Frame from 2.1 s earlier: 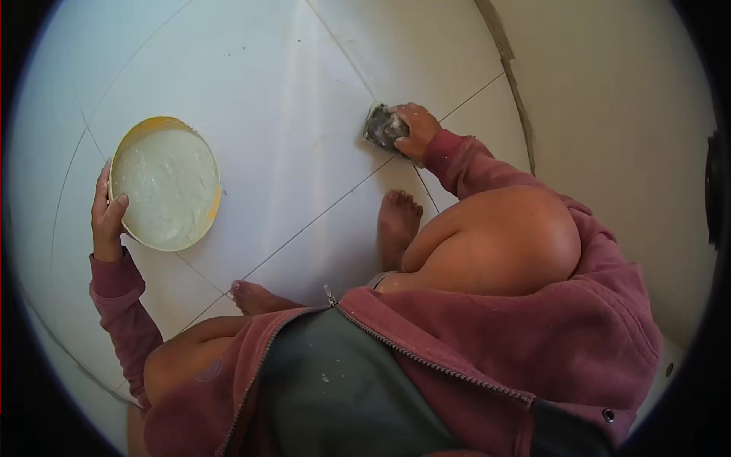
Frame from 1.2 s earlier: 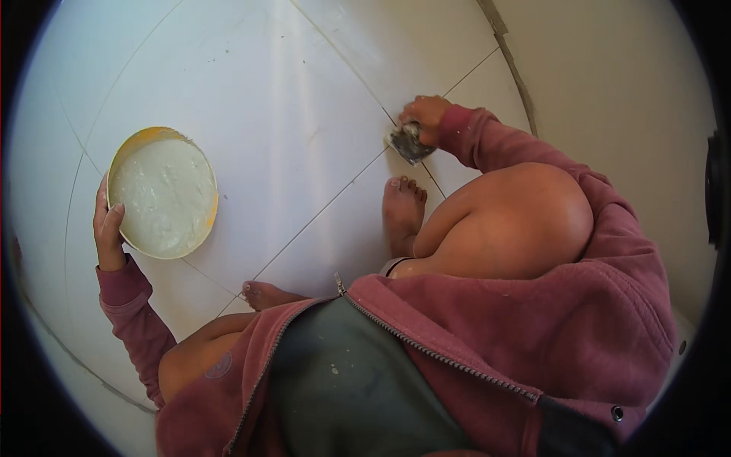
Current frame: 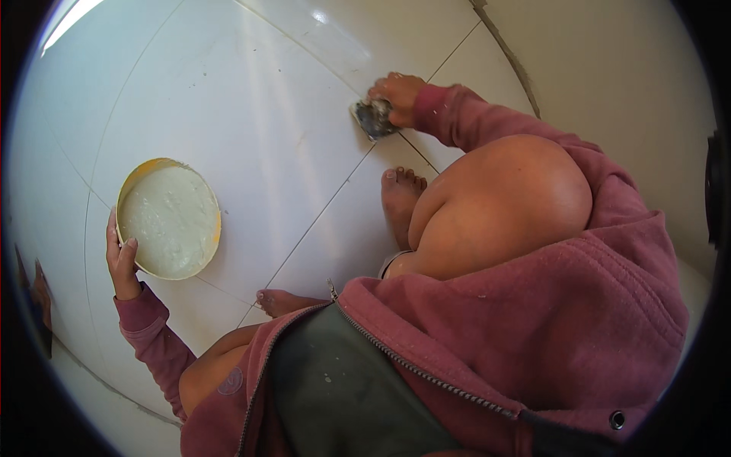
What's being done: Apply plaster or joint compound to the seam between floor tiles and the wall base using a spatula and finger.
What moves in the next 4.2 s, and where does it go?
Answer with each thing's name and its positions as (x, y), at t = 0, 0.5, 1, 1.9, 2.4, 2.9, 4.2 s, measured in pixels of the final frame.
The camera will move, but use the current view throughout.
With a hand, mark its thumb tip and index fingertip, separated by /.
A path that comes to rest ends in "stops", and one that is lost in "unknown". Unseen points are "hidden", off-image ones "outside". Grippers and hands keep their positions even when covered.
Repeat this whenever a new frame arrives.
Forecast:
dark rectangular grout float (spatula): (376, 119) (394, 131) (399, 128) (391, 142) (415, 154) (386, 93) (415, 128)
right hand: (390, 110)/(371, 105) (413, 134)/(397, 116) (419, 133)/(401, 117) (401, 130)/(383, 121) (426, 139)/(407, 140) (396, 88)/(379, 78) (425, 123)/(409, 116)

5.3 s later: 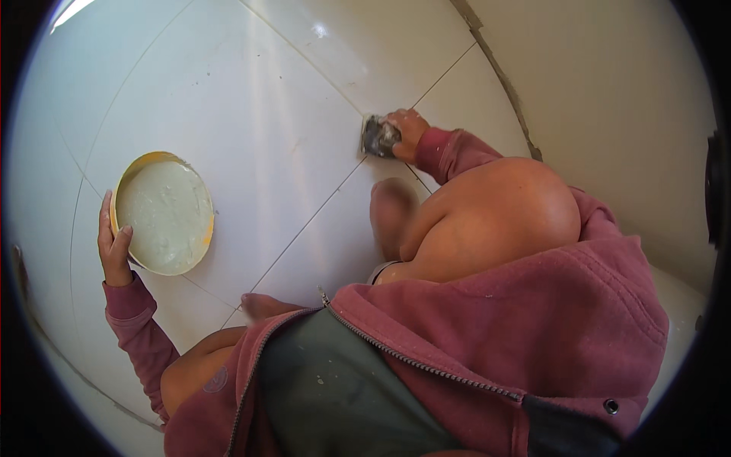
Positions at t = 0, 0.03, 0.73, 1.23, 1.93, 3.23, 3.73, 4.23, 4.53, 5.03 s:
yellow tub of white compound: (162, 214) (161, 215) (162, 216) (160, 208) (160, 197) (142, 199) (143, 198) (141, 200) (138, 196) (151, 195)
dark rectangular grout float (spatula): (380, 137) (378, 148) (408, 148) (212, 194) (383, 29) (437, 113) (443, 113) (448, 113) (430, 104) (453, 104)
left hand: (123, 224)/(112, 189) (124, 225)/(112, 190) (124, 230)/(114, 199) (130, 206)/(118, 186) (115, 201)/(114, 175) (93, 182)/(110, 175) (95, 182)/(109, 176) (92, 186)/(109, 177) (91, 178)/(109, 170) (101, 171)/(113, 169)
right hand: (399, 142)/(384, 125) (397, 149)/(382, 136) (417, 146)/(389, 140) (191, 189)/(188, 182) (401, 4)/(351, 10) (450, 115)/(434, 106) (455, 111)/(440, 101) (458, 100)/(446, 93) (441, 106)/(430, 95) (461, 96)/(449, 86)

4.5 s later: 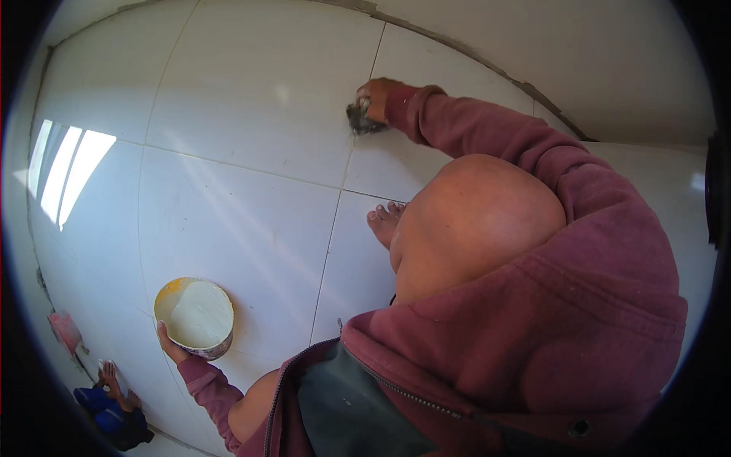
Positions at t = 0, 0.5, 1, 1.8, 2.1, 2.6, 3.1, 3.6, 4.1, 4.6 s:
dark rectangular grout float (spatula): (364, 117) (393, 95) (399, 83) (376, 115) (379, 123) (374, 117) (385, 64) (392, 56) (389, 98) (395, 40)
right hand: (375, 111)/(361, 107) (393, 83)/(377, 81) (401, 71)/(386, 68) (389, 107)/(372, 107) (391, 114)/(372, 114) (382, 111)/(368, 107) (400, 56)/(384, 52) (406, 45)/(388, 42) (392, 78)/(377, 80) (406, 41)/(393, 37)

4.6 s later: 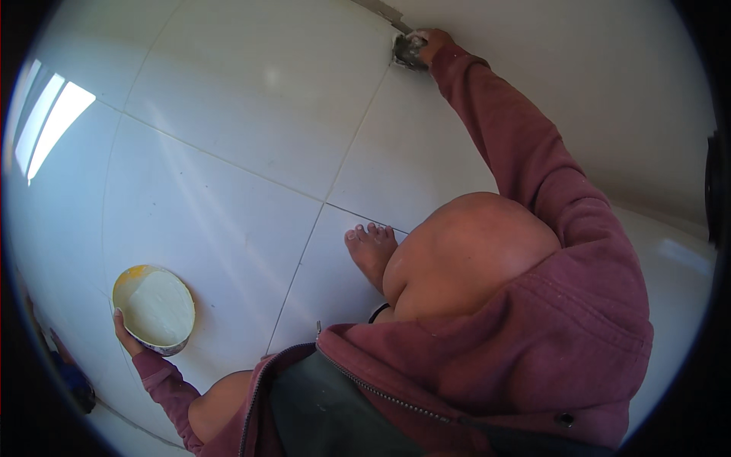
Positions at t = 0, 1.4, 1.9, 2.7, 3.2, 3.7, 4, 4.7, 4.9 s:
yellow tub of white compound: (154, 310) (154, 309) (152, 313) (153, 307) (157, 303) (160, 307) (160, 304) (161, 306) (169, 307)
dark rectangular grout float (spatula): (410, 50) (406, 55) (402, 53) (410, 44) (350, 178) (328, 212) (333, 190) (324, 232) (279, 245)
left hand: (114, 308)/(125, 297) (115, 314)/(126, 303) (114, 313)/(126, 301) (117, 313)/(128, 302) (118, 306)/(129, 295) (121, 310)/(132, 299) (121, 310)/(132, 299) (122, 310)/(132, 297) (130, 308)/(135, 294)
right hand: (421, 54)/(408, 47) (413, 51)/(404, 42) (418, 46)/(414, 35) (418, 37)/(411, 31) (368, 165)/(354, 153) (357, 200)/(338, 192) (360, 185)/(340, 171) (347, 205)/(326, 196) (308, 213)/(280, 213)

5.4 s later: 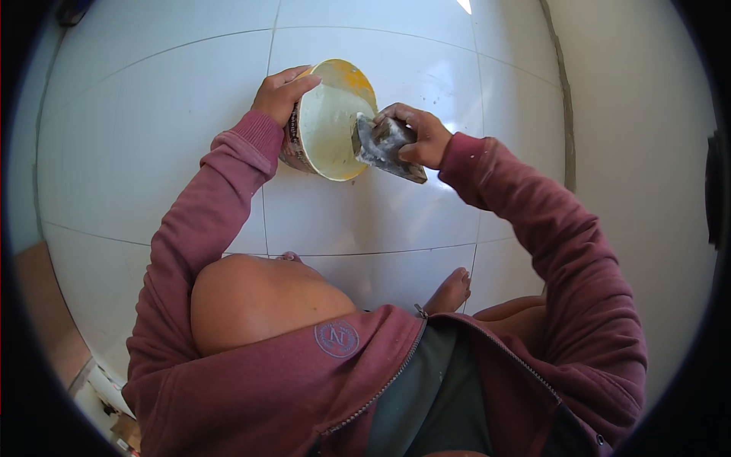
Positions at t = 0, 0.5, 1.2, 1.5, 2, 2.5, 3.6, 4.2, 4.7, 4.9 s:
yellow tub of white compound: (330, 120) (311, 118) (322, 124) (324, 126) (323, 123) (324, 125) (320, 132) (317, 136) stops
dark rectangular grout float (spatula): (388, 147) (434, 195) (425, 164) (447, 154) stops
left hand: (316, 75)/(319, 72) (292, 82)/(300, 82) (308, 87)/(306, 80) (313, 89)/(305, 78) (319, 87)/(307, 76) (317, 89)/(305, 80) (307, 98)/(300, 87) (300, 105)/(297, 90) (292, 110)/(294, 98) (286, 112)/(288, 102)
right hand: (407, 151)/(386, 128) (446, 186)/(425, 181) (436, 161)/(424, 131) (406, 175)/(381, 145) (399, 190)/(373, 165) (395, 181)/(376, 160) (396, 181)/(376, 158) (394, 172)/(378, 153) (388, 169)/(379, 153) (381, 172)/(371, 158)

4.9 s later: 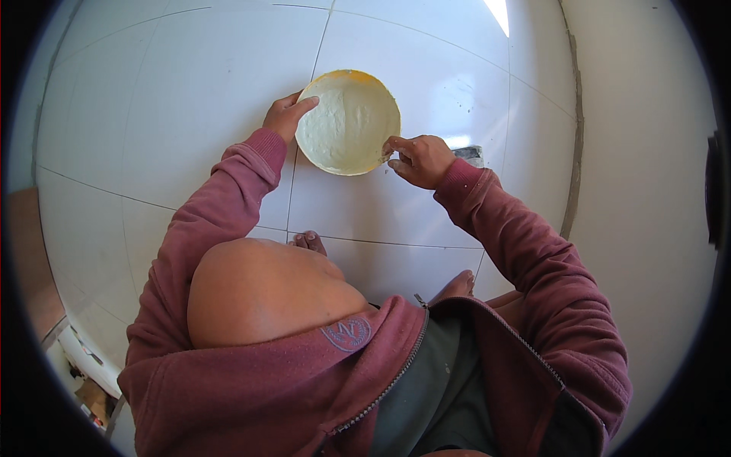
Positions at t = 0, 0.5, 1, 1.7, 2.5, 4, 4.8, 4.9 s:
yellow tub of white compound: (348, 122) (339, 122) (339, 122) (339, 122) (343, 121) (457, 156) (558, 257) (555, 261)
left hand: (315, 99)/(316, 92) (355, 132)/(360, 114) (358, 135)/(359, 123) (128, 238)/(137, 233) (294, 111)/(304, 96) (317, 101)/(312, 78) (446, 193)/(432, 163) (444, 201)/(435, 168)
right hand: (399, 165)/(390, 151) (393, 152)/(381, 131) (388, 150)/(372, 127) (393, 153)/(380, 122) (443, 177)/(411, 153) (607, 271)/(607, 264) (559, 203)/(551, 210) (560, 185)/(555, 199)

